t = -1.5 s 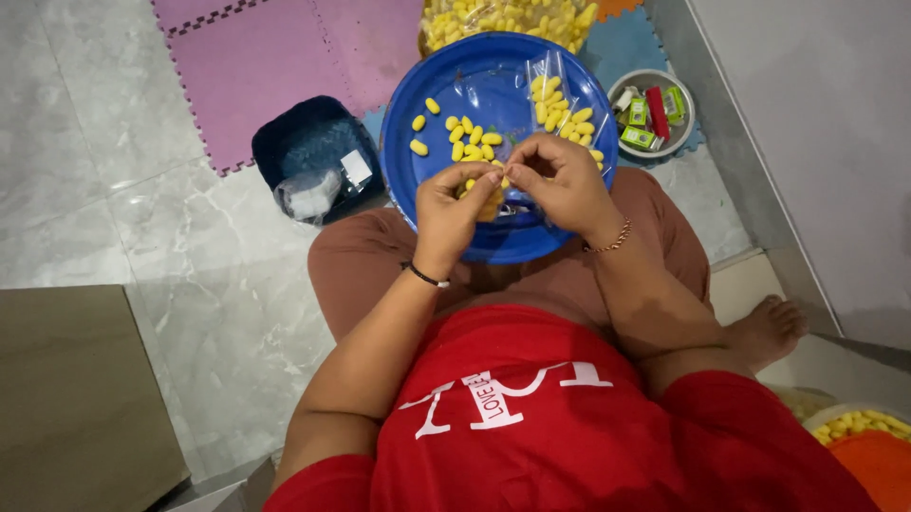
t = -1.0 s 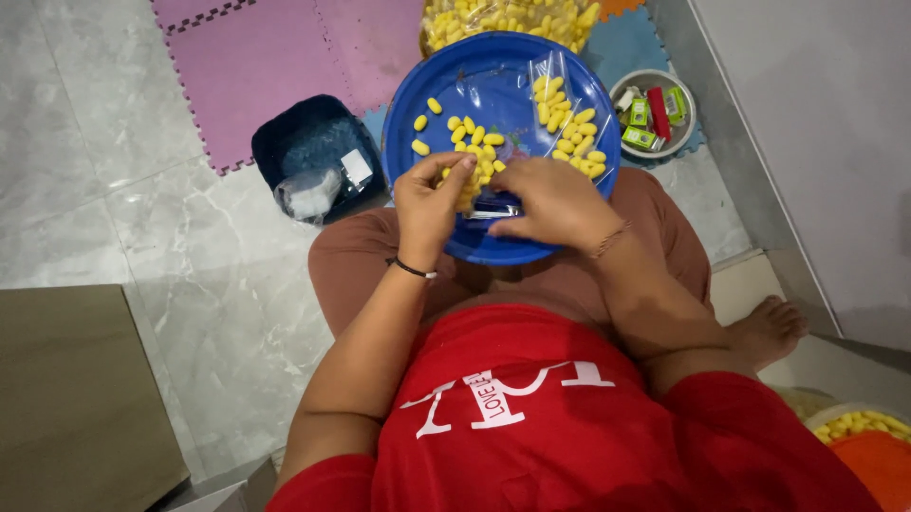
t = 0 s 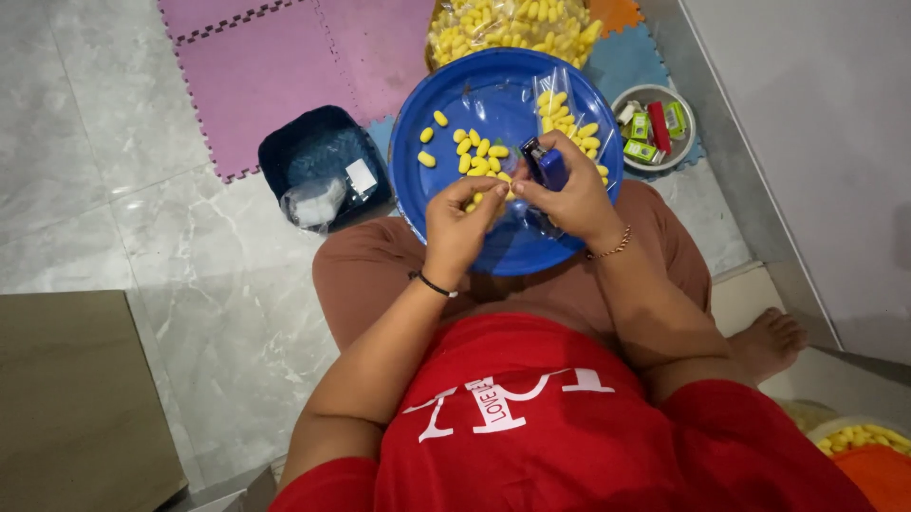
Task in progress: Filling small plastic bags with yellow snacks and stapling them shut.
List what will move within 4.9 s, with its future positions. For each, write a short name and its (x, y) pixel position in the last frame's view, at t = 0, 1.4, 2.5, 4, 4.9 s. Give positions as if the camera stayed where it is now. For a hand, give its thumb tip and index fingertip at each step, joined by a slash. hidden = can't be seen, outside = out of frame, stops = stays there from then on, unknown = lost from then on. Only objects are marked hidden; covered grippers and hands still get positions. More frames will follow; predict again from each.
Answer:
blue stapler: (545, 165) (538, 202) (536, 203) (535, 206) (536, 211)
small clear bag of yellow snacks: (488, 201) (490, 210) (495, 203) (498, 207) (505, 212)
left hand: (505, 192)/(504, 185) (503, 203)/(507, 195) (505, 206)/(508, 193) (521, 223)/(515, 191) (528, 223)/(520, 197)
right hand: (507, 190)/(523, 158) (533, 226)/(525, 178) (534, 225)/(534, 186) (535, 225)/(535, 182) (537, 228)/(547, 195)

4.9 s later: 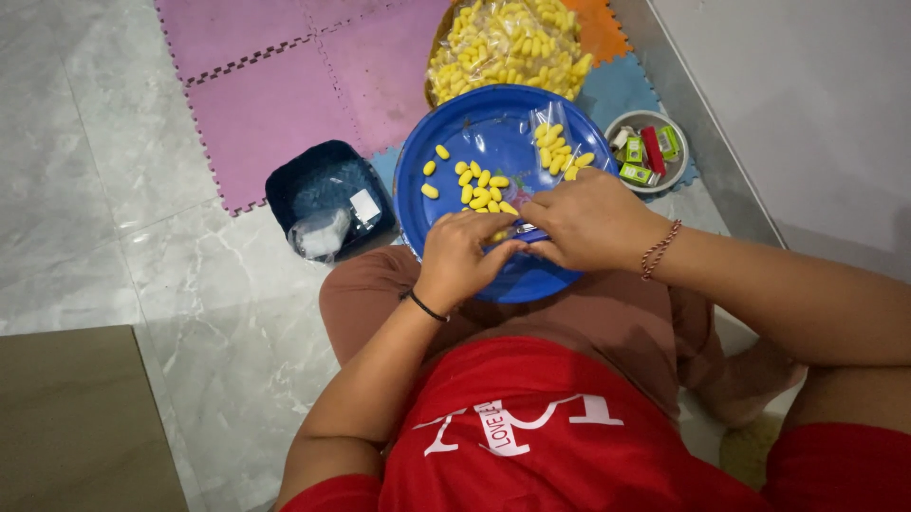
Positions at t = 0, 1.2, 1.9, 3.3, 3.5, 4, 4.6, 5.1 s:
blue stapler: (530, 232) (541, 178) (537, 197) (523, 238) (521, 239) (518, 234) (489, 262) (498, 260)
small clear bag of yellow snacks: (500, 233) (478, 212) (485, 222) (484, 241) (483, 243) (440, 201) (468, 194) (482, 192)
left hand: (522, 244)/(514, 219) (485, 204)/(490, 192) (488, 216)/(494, 211) (513, 255)/(508, 220) (514, 255)/(509, 224) (449, 213)/(449, 186) (457, 207)/(450, 184) (479, 208)/(458, 173)
right hand: (531, 248)/(540, 216) (528, 212)/(536, 162) (512, 227)/(520, 182) (524, 255)/(525, 220) (521, 256)/(525, 225) (506, 256)/(516, 215) (481, 282)/(486, 237) (490, 214)/(498, 196)

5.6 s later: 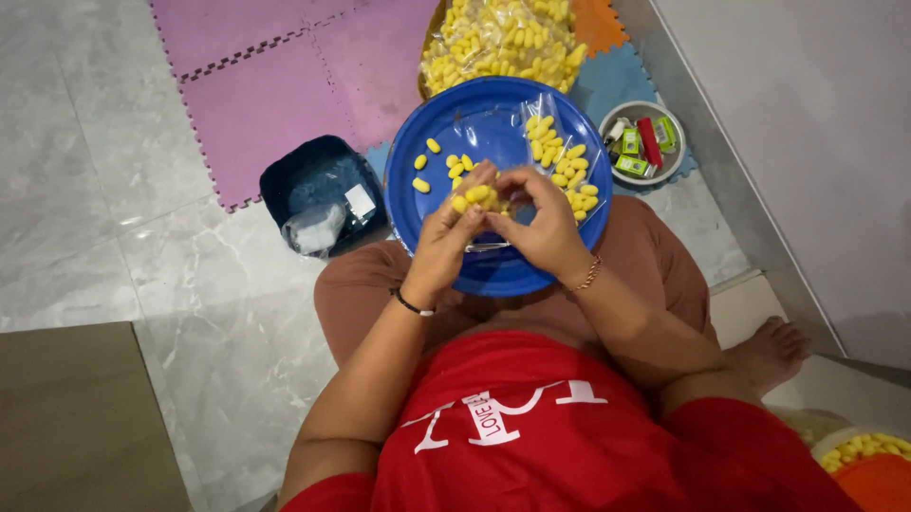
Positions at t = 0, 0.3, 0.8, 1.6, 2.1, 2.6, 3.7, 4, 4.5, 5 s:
small clear bag of yellow snacks: (478, 199) (476, 202) (493, 226) (511, 73) hidden hidden hidden hidden hidden hidden
small clear bag of yellow snacks: (542, 135) (542, 135) (542, 135) (542, 135) hidden hidden (568, 144) (553, 144) (530, 227) (521, 236)
left hand: (478, 201)/(482, 165) (489, 220)/(474, 205) (497, 243)/(489, 208) (402, 251)/(365, 197) (463, 296)/(448, 230) (461, 289)/(445, 229) (457, 287)/(427, 218) (498, 242)/(458, 183) (525, 230)/(515, 210) (513, 226)/(512, 213)
right hand: (480, 216)/(496, 186) (487, 227)/(498, 200) (497, 233)/(499, 211) (532, 86)/(534, 50) outside (461, 5)/(450, 1) (567, 111)/(568, 109) (563, 148)/(559, 144) (530, 208)/(525, 206) (526, 224)/(524, 207)

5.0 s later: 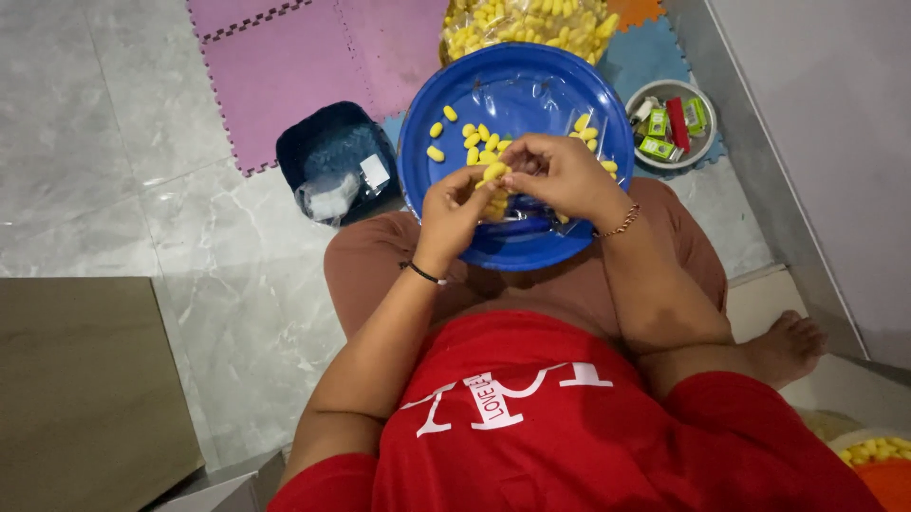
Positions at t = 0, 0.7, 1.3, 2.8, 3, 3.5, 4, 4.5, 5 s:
blue stapler: (521, 223) (521, 223) (521, 223) (521, 223) (521, 223) (500, 226) (568, 153) (552, 160) (570, 177)
small clear bag of yellow snacks: (494, 189) (496, 198) (491, 197) (495, 197) (481, 195) (465, 188) (494, 201) (499, 205) (488, 190)
left hand: (495, 185)/(497, 173) (494, 179)/(489, 179) (491, 168)/(490, 167) (505, 174)/(504, 166) (494, 166)/(491, 159) (465, 151)/(463, 147) (507, 180)/(504, 172) (511, 186)/(512, 180) (512, 186)/(514, 177)
right hand: (508, 183)/(508, 165) (509, 167)/(508, 167) (513, 174)/(511, 170) (512, 169)/(516, 171) (520, 174)/(527, 157) (506, 243)/(503, 203) (535, 182)/(551, 137) (531, 181)/(538, 147) (554, 207)/(559, 158)

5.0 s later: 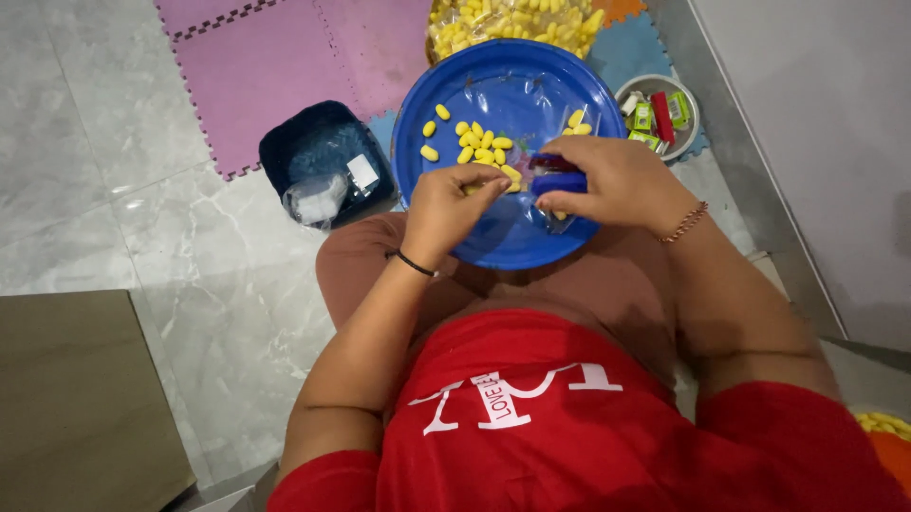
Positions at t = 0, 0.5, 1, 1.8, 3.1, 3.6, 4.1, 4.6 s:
blue stapler: (558, 175) (546, 190) (545, 191) (548, 192) (541, 187) (546, 184) (547, 178) (541, 190)
small clear bag of yellow snacks: (477, 191) (494, 192) stops
left hand: (501, 185)/(503, 177) (508, 187)/(514, 181) (509, 187)/(515, 181) (512, 191)/(521, 181) (525, 196)/(521, 165) (501, 175)/(509, 169) (509, 180)/(520, 175) (522, 221)/(524, 167)

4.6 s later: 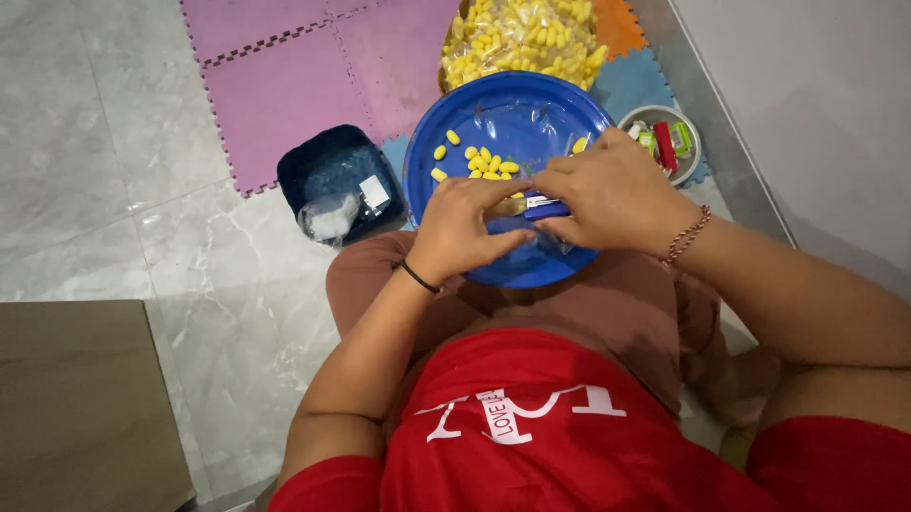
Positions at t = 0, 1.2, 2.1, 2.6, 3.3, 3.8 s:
blue stapler: (545, 206) (529, 198) (503, 238) stops
small clear bag of yellow snacks: (505, 206) (466, 172) (494, 179) (498, 181) (497, 198) (496, 214)
left hand: (526, 236)/(529, 183) (452, 185)/(449, 159) (492, 200)/(482, 182) (497, 203)/(468, 160) (517, 221)/(498, 204) (512, 238)/(493, 226)
right hand: (545, 227)/(543, 189) (517, 224)/(523, 179) (499, 209)/(506, 186) (502, 201)/(518, 192) (498, 225)/(512, 209) (505, 246)/(517, 229)

